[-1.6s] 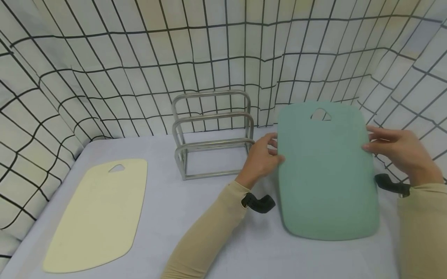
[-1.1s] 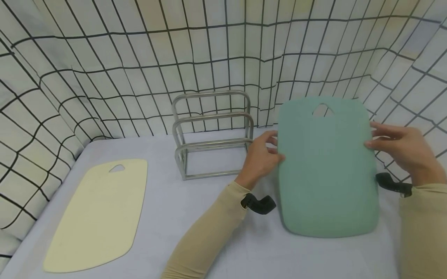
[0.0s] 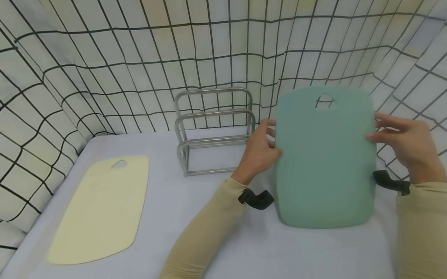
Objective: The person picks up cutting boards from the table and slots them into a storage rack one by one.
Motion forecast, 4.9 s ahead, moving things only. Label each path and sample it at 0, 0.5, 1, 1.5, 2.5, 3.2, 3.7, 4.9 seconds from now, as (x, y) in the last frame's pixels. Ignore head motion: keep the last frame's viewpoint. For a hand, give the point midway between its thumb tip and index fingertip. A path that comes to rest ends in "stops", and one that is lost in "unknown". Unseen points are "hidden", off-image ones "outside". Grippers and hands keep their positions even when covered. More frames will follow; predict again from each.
green cutting board: (325, 157) (325, 156) (319, 157) (312, 156) (299, 156) (296, 156) stops
left hand: (268, 137) (268, 138) (261, 139) (254, 139) (240, 140) (237, 143) stops
right hand: (358, 124) (361, 121) (355, 122) (348, 121) (337, 121) (335, 121) (335, 120) (339, 120)

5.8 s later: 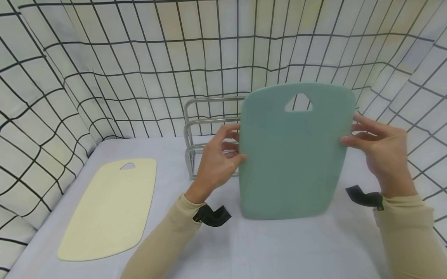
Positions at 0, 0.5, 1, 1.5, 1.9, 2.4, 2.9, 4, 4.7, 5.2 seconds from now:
green cutting board: (293, 153) (293, 153) (294, 153) (292, 153) (287, 152) (278, 152) (270, 153) (253, 152) (243, 151) (237, 150)
left hand: (235, 142) (235, 142) (236, 142) (235, 141) (229, 142) (220, 142) (212, 143) (193, 143) (183, 143) (176, 142)
right hand: (337, 127) (333, 129) (332, 131) (330, 130) (328, 128) (318, 129) (312, 130) (295, 128) (286, 126) (281, 124)

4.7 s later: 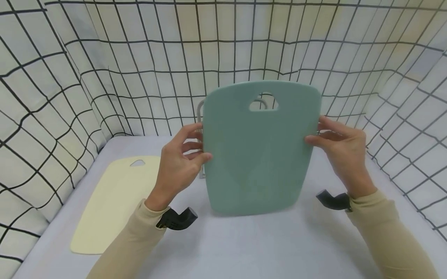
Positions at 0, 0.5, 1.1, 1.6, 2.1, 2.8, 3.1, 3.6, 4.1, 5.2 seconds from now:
green cutting board: (258, 150) (253, 149) (244, 147) (238, 146) (231, 143) (224, 142) (218, 140) (211, 140) (206, 139) (189, 133)
left hand: (200, 141) (194, 140) (184, 138) (177, 137) (170, 135) (164, 134) (157, 134) (150, 133) (144, 133) (124, 129)
right hand: (300, 127) (295, 125) (286, 124) (280, 121) (275, 120) (269, 120) (262, 119) (257, 120) (251, 121) (235, 115)

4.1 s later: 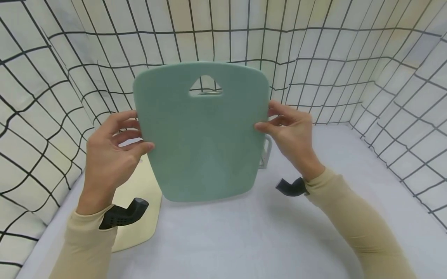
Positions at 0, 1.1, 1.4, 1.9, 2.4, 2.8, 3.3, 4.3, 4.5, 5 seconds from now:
green cutting board: (204, 135) (186, 129) (182, 128) (177, 126) (168, 126) (159, 124) (150, 123) (137, 122) (135, 121) (128, 120)
left hand: (139, 130) (117, 127) (114, 126) (111, 123) (101, 123) (90, 121) (80, 120) (60, 116) (56, 115) (49, 113)
right hand: (249, 114) (233, 109) (230, 108) (226, 106) (217, 105) (209, 103) (201, 101) (189, 99) (187, 99) (181, 98)

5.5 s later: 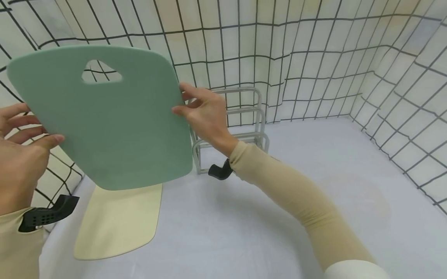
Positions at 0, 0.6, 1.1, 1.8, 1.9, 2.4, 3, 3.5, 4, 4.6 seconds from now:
green cutting board: (115, 122) (113, 121) (109, 118) (107, 114) (107, 114) (107, 112) (111, 110) (113, 107) (116, 104) (116, 104)
left hand: (35, 119) (35, 117) (31, 116) (31, 113) (30, 113) (31, 110) (37, 107) (40, 106) (43, 102) (43, 100)
right hand: (167, 98) (164, 96) (159, 92) (156, 89) (156, 88) (154, 87) (158, 84) (159, 82) stops

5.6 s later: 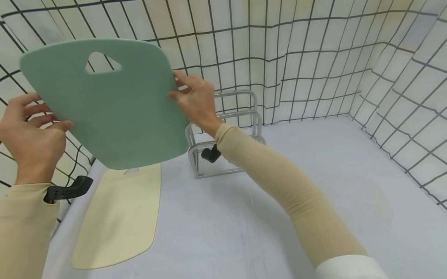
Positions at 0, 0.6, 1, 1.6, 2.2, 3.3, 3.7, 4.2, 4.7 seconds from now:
green cutting board: (117, 108) (121, 106) (125, 104) (130, 102) (139, 100) (154, 95) (158, 93) (166, 92) (173, 91)
left hand: (46, 105) (51, 101) (56, 100) (63, 99) (75, 97) (92, 92) (97, 90) (107, 88) (116, 87)
right hand: (163, 82) (166, 81) (170, 79) (174, 78) (183, 76) (197, 72) (201, 70) (208, 69) (214, 68)

